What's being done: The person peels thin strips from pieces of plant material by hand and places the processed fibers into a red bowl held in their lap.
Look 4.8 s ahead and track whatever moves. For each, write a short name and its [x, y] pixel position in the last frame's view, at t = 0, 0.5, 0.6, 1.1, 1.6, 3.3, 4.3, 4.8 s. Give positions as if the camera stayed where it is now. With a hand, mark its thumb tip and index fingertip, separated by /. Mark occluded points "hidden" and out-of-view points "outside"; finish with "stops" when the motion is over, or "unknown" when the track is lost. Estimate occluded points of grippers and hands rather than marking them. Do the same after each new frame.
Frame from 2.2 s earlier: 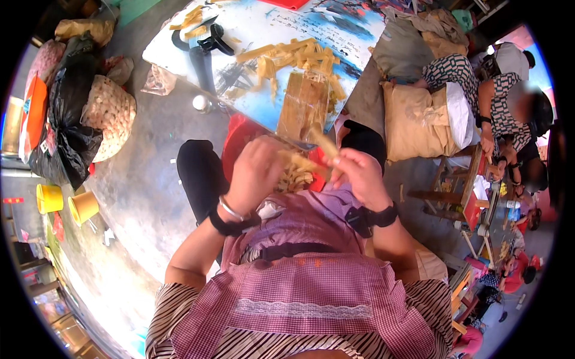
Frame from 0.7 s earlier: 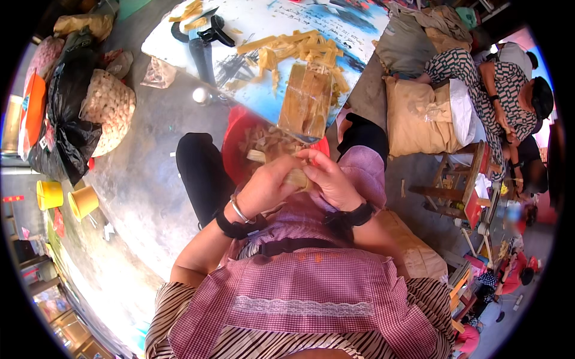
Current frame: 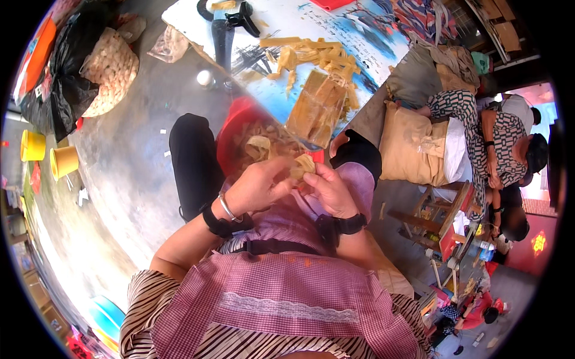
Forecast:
pale yellow fibrous strip: [303, 167] [300, 169] [300, 170] [295, 173] [299, 178] [294, 174] [295, 176] [297, 184]
left hand: [293, 181]/[290, 171] [286, 171]/[284, 178] [287, 173]/[285, 177] [295, 180]/[292, 181] [285, 178]/[282, 175] [266, 162]/[283, 143] [291, 175]/[291, 169] [291, 177]/[295, 164]
right hand: [306, 173]/[296, 167] [321, 153]/[320, 157] [320, 155]/[319, 157] [307, 166]/[307, 159] [318, 172]/[317, 169] [302, 186]/[294, 182] [295, 183]/[293, 165] [309, 187]/[295, 176]

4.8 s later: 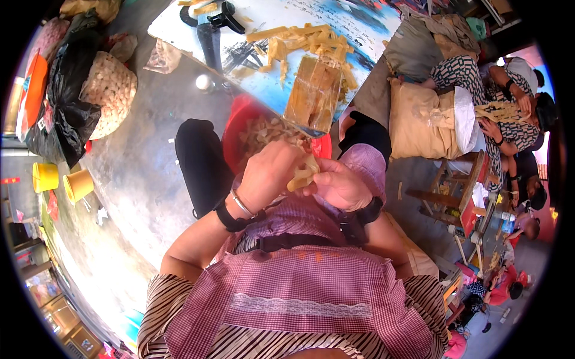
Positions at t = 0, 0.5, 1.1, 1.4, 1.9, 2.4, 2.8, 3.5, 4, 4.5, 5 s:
pale yellow fibrous strip: [304, 173] [312, 168] [306, 178] [304, 181] [307, 175] [317, 132] [324, 109] [303, 167] [295, 159] [304, 166] [308, 193]
left hand: [297, 167]/[299, 154] [285, 161]/[286, 166] [293, 179]/[297, 177] [298, 186]/[299, 184] [287, 172]/[287, 176] [287, 127]/[289, 123] [291, 96]/[287, 92] [280, 166]/[293, 145] [289, 155]/[297, 147] [292, 173]/[299, 156] [304, 191]/[309, 179]
right hand: [317, 175]/[301, 166] [333, 161]/[331, 165] [314, 171]/[313, 174] [306, 179]/[306, 182] [323, 171]/[322, 172] [342, 137]/[341, 136] [341, 109]/[343, 119] [310, 177]/[303, 177] [301, 180]/[297, 172] [321, 165]/[315, 161] [313, 170]/[308, 172]

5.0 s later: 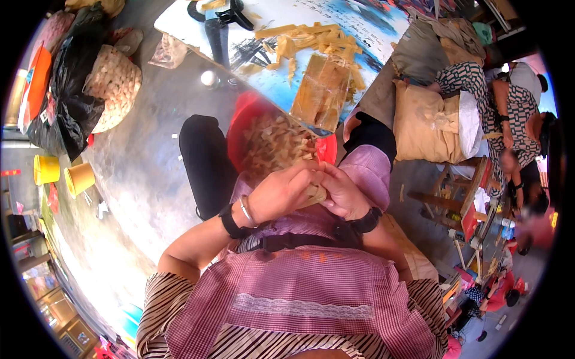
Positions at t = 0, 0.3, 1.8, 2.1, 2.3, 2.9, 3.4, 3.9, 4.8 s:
pale yellow fibrous strip: [314, 193] [312, 180] [320, 181] [317, 179] [331, 155] [344, 125] [315, 164] [312, 164] [316, 167]
left hand: [310, 191]/[315, 179] [305, 185]/[312, 172] [307, 172]/[307, 179] [301, 174]/[294, 175] [303, 148]/[304, 140] [296, 98]/[300, 94] [290, 154]/[302, 139] [292, 158]/[300, 149] [310, 171]/[313, 160]
right hand: [319, 170]/[313, 172] [314, 181]/[312, 174] [331, 177]/[331, 179] [330, 176]/[329, 179] [343, 161]/[342, 159] [354, 119]/[355, 115] [325, 172]/[314, 169] [321, 176]/[318, 159] [322, 169]/[315, 155]

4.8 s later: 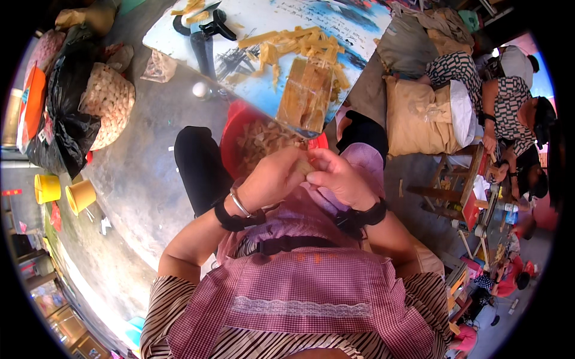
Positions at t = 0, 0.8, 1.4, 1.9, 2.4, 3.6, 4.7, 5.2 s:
pale yellow fibrous strip: [306, 169] [310, 173] [305, 174] [307, 157] [341, 94] hidden hidden hidden
left hand: [300, 173]/[302, 162] [302, 171]/[301, 163] [289, 161]/[297, 169] [291, 155]/[284, 155] [268, 112]/[273, 111] [255, 157]/[259, 150] [256, 162]/[258, 154] [240, 158]/[238, 147]
right hand: [311, 170]/[304, 157] [314, 173]/[303, 172] [331, 166]/[326, 161] [323, 157]/[323, 150] [354, 97]/[348, 93] [373, 145]/[370, 142] [372, 143]/[368, 139] [361, 143]/[358, 139]

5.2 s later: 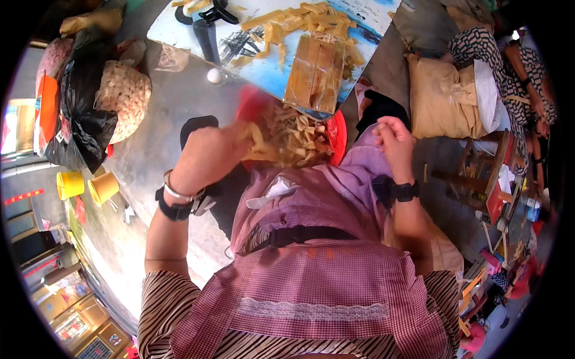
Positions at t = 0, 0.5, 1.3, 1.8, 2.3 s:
long pale yellow fibrous strip: [258, 144] [320, 170] [453, 143] [209, 226] [205, 238]
left hand: [247, 144]/[245, 132] [304, 151]/[302, 97] [319, 167]/[322, 157] [88, 166]/[125, 154] unknown
right hand: [380, 124]/[377, 120] [336, 140]/[327, 138] unknown

